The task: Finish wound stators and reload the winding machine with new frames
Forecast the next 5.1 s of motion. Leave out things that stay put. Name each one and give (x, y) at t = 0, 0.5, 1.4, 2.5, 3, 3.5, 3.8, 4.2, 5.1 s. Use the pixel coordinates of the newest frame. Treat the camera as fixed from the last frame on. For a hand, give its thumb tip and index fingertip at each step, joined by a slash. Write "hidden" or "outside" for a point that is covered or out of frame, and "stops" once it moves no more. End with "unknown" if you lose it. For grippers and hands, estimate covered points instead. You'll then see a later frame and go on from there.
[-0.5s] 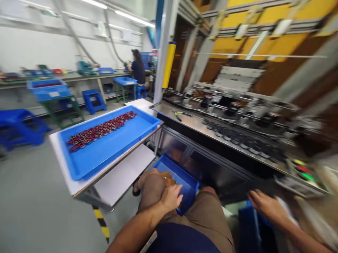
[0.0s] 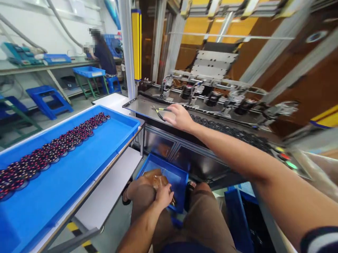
green and black cutting pliers: (160, 112) (161, 111) (170, 99) hidden (163, 77) (170, 53) (189, 76) (188, 82) (226, 74)
left hand: (176, 190)/(173, 185) (168, 171)/(166, 171) (163, 118)/(162, 118) (169, 121)/(165, 122) (168, 122)/(164, 122) (168, 118)/(165, 116) (171, 113)/(169, 114) stops
right hand: (164, 117)/(167, 109) (159, 114)/(162, 110) (168, 91)/(167, 99) unknown

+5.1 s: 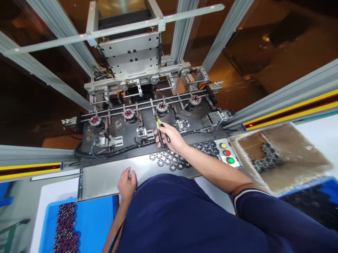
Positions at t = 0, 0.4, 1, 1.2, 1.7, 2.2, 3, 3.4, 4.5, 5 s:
green and black cutting pliers: (160, 128) (163, 124) (164, 135) (195, 120) (199, 115) (201, 114) (137, 170) (142, 168) stops
left hand: (133, 171)/(131, 167) (133, 170)/(131, 167) (133, 171)/(131, 167) (133, 171)/(131, 167) (133, 170)/(130, 165) (134, 171)/(130, 166) (139, 175)/(138, 173) (113, 174)/(112, 170) (100, 125)/(99, 122) (99, 115)/(96, 113)
right hand: (158, 128)/(156, 124) (162, 120)/(162, 122) (169, 136)/(162, 133) (201, 125)/(190, 120) (203, 111)/(199, 113) (204, 110)/(201, 113) (140, 184)/(139, 166) (150, 158)/(145, 152) (133, 118)/(129, 116) (130, 115)/(130, 115)

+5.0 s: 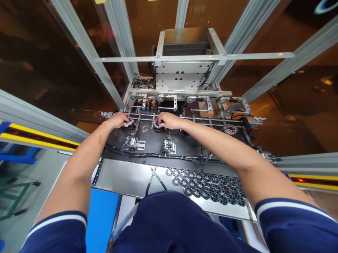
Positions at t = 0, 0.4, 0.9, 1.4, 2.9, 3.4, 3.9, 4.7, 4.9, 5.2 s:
red wound stator: (128, 122) (129, 121) (123, 173) (131, 171) (126, 171) stops
red wound stator: (160, 122) (174, 173) (139, 175) (141, 168) (135, 170) stops
copper wound stator: (193, 125) (193, 125) (193, 125) (193, 125) (195, 126) (208, 152) (177, 167) (125, 180) stops
copper wound stator: (230, 129) (230, 129) (230, 129) (230, 129) (228, 128) (229, 128) (234, 127) (135, 182) stops
left hand: (132, 116)/(130, 114) (133, 118)/(132, 113) (128, 174)/(126, 169) (132, 174)/(130, 169) (196, 125)/(194, 125) (208, 159)/(207, 154) (178, 175)/(168, 166) (124, 191)/(115, 183) (129, 196)/(120, 186) (137, 199)/(129, 187)
right hand: (159, 124)/(160, 124) (171, 178)/(173, 181) (138, 180)/(138, 183) (139, 176)/(137, 176) (229, 133)/(227, 129) (228, 132)/(226, 130) (234, 127)/(232, 128) (159, 181)/(157, 177) (168, 179)/(167, 175) (165, 179)/(163, 176)

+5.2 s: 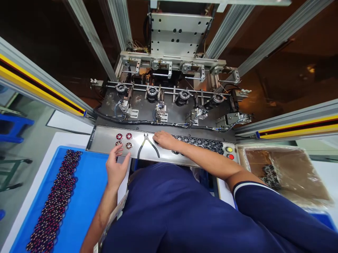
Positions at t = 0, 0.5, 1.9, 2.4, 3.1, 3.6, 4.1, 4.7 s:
unwound black stator frame: (156, 138) (134, 146) (122, 89) stops
unwound black stator frame: hidden hidden (166, 144) (166, 144) (166, 144) (166, 144) (162, 147) (138, 152)
left hand: (131, 152)/(123, 144) (124, 141)/(132, 134) (121, 138)/(113, 133) (121, 138)/(113, 133) (121, 137)/(113, 132) (129, 148)/(114, 141) (142, 153)/(137, 147) (131, 152)/(135, 145)
right hand: (157, 142)/(155, 140) (133, 150)/(128, 143) (121, 86)/(122, 89) unknown

